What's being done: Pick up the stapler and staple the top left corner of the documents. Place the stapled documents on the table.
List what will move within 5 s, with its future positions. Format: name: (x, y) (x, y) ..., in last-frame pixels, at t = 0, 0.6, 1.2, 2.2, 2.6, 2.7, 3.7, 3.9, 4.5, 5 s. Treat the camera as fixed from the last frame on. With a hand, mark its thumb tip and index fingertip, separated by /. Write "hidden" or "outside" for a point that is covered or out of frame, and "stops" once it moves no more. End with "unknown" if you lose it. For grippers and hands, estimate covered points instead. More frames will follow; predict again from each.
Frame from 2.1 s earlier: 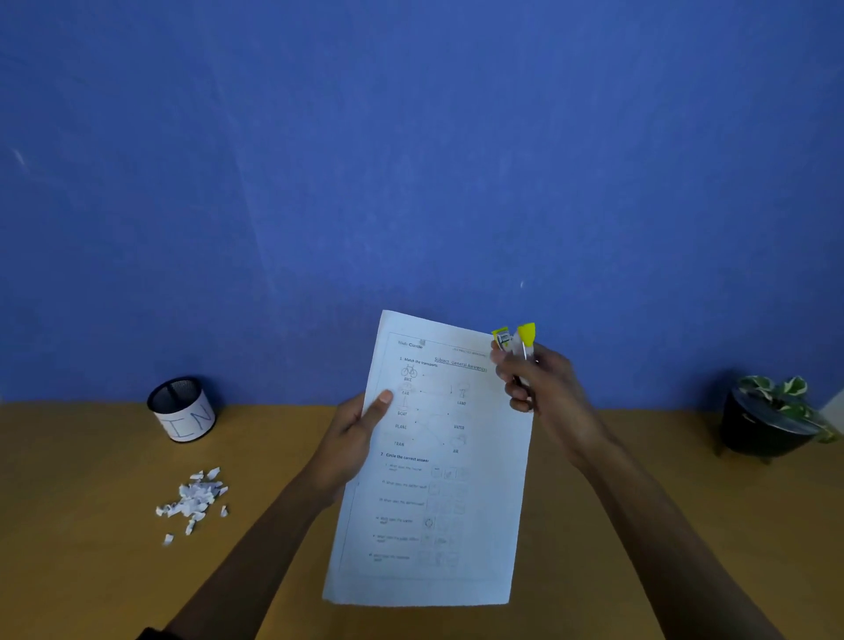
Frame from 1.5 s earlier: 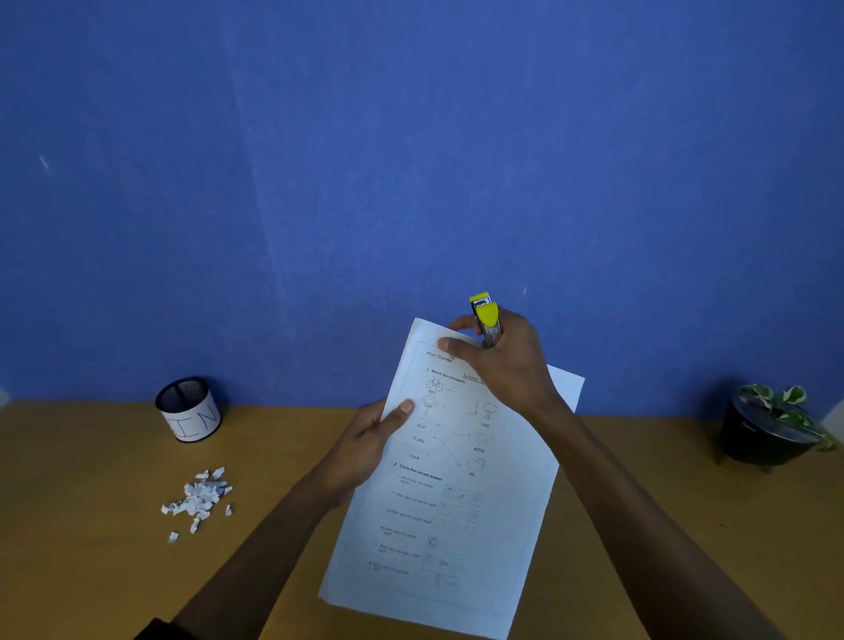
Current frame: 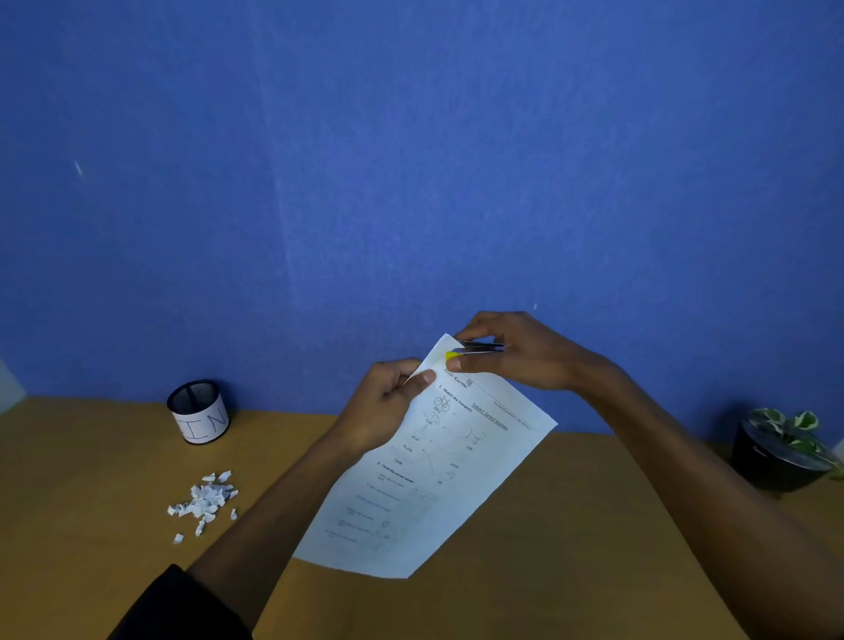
printed white documents: (422, 465) (434, 464) (421, 459) (415, 438) (421, 426) (422, 425) (432, 419) (434, 418) (430, 422) (442, 428)
yellow-tipped stapler: (475, 350) (472, 351) (493, 354) (558, 412) (573, 429) (577, 433) (571, 431) (570, 431) (575, 443) (575, 443)
left hand: (432, 370)/(444, 385) (441, 369)/(448, 392) (417, 371)/(431, 379) (387, 366)/(399, 367) (388, 361)/(401, 359) (389, 361)/(403, 357) unknown
right hand: (450, 357)/(444, 348) (456, 354)/(450, 357) (472, 370)/(473, 344) (542, 413)/(558, 405) (557, 430)/(574, 428) (560, 434)/(579, 435) unknown

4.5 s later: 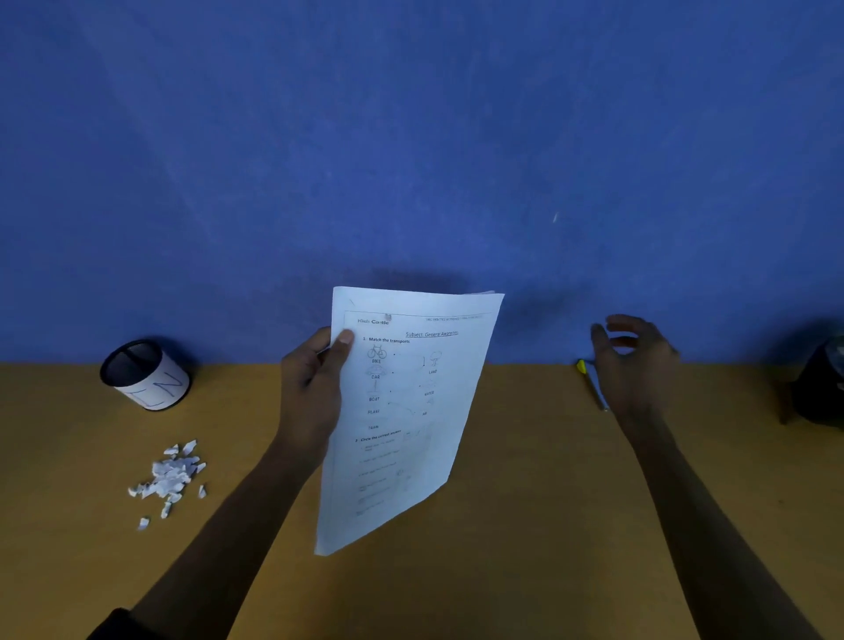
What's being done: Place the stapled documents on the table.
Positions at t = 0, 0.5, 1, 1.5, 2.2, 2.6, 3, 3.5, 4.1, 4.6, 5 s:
printed white documents: (401, 409) (407, 440) (406, 491) (402, 451) (391, 420) (383, 448) (393, 444) (408, 434) (422, 433) (437, 448) (433, 465)
left hand: (347, 335)/(364, 325) (358, 341)/(383, 346) (364, 362)/(399, 371) (355, 400)/(372, 361) (335, 421)/(338, 377) (344, 441)/(340, 392) (328, 397)/(338, 394) (318, 387)/(318, 373) (341, 402)/(345, 374) (353, 473)/(350, 444) (361, 484)/(355, 457)
right hand: (600, 322)/(609, 321) (457, 330)/(465, 310) (379, 321)/(389, 286) (408, 357)/(418, 359) (433, 422)/(448, 419) (424, 386)/(461, 417) (465, 369)/(468, 340) (502, 403)/(526, 350) (509, 436)/(500, 423) (507, 445)/(500, 434) (494, 460)/(498, 451)

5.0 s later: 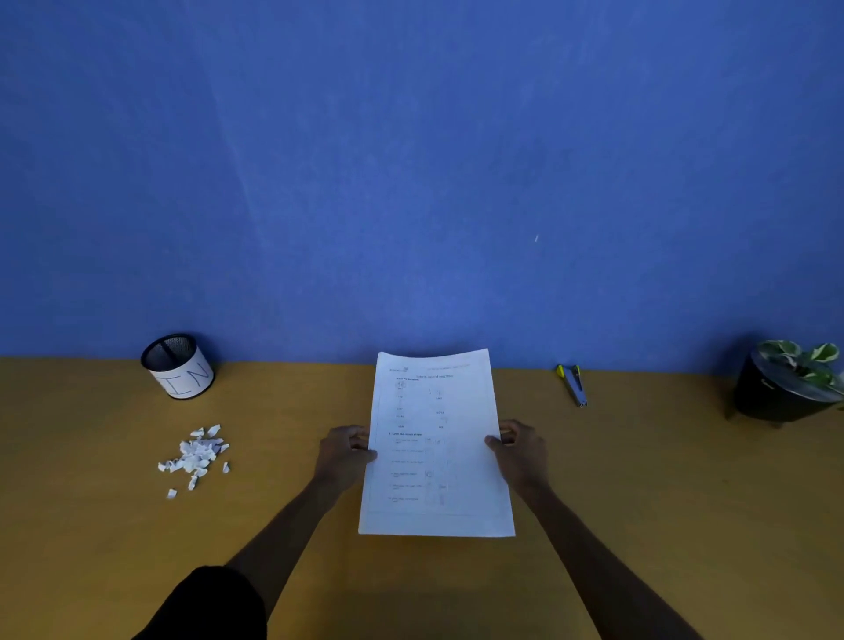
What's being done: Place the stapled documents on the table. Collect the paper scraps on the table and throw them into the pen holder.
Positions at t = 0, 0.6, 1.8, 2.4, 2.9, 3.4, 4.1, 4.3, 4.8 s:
printed white documents: (435, 443) (435, 443) (355, 417) stops
bunch of white paper scraps: (196, 454) (196, 454) (196, 454) (188, 453) (186, 454) (182, 452) (162, 346) (167, 351) (170, 364)
left hand: (374, 456)/(368, 436) (374, 466)/(383, 441) (199, 477)/(193, 450) (159, 486)/(171, 458) (191, 475)/(190, 437) (170, 460)/(180, 453) (155, 351)/(156, 344) (158, 352)/(162, 353) (137, 353)/(150, 352)
right hand: (488, 438)/(491, 432) (492, 446)/(494, 442) (288, 464)/(296, 429) (223, 466)/(225, 453) (185, 467)/(194, 430) (201, 446)/(199, 452) (170, 344)/(171, 343) (168, 344)/(180, 346) (175, 340)/(171, 340)

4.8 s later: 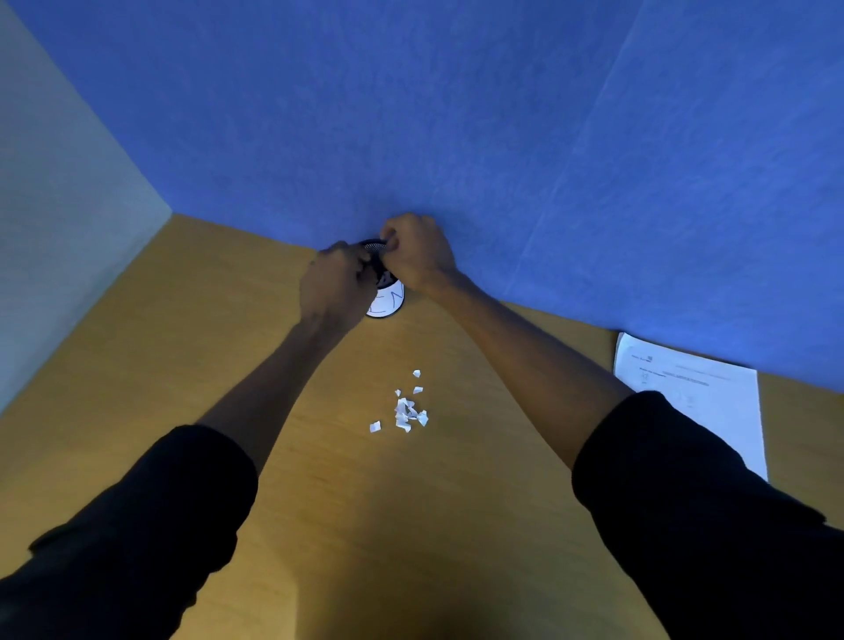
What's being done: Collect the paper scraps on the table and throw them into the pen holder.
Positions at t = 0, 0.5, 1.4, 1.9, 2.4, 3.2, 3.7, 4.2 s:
small bunch of white paper scraps: (407, 412) (407, 412) (403, 413) (395, 408) (376, 266) hidden hidden hidden
left hand: (359, 267)/(368, 266) (378, 430)/(383, 391) (387, 421)/(402, 412) (391, 413)/(395, 420) (363, 265)/(357, 263) (372, 274)/(372, 274) (363, 355)/(362, 350) (352, 365)/(351, 360)
right hand: (395, 254)/(387, 251) (412, 405)/(416, 365) (405, 410)/(402, 402) (407, 418)/(402, 418) (396, 276)/(397, 275) (405, 285)/(398, 286) (403, 396)/(400, 386) (403, 386)/(400, 387)

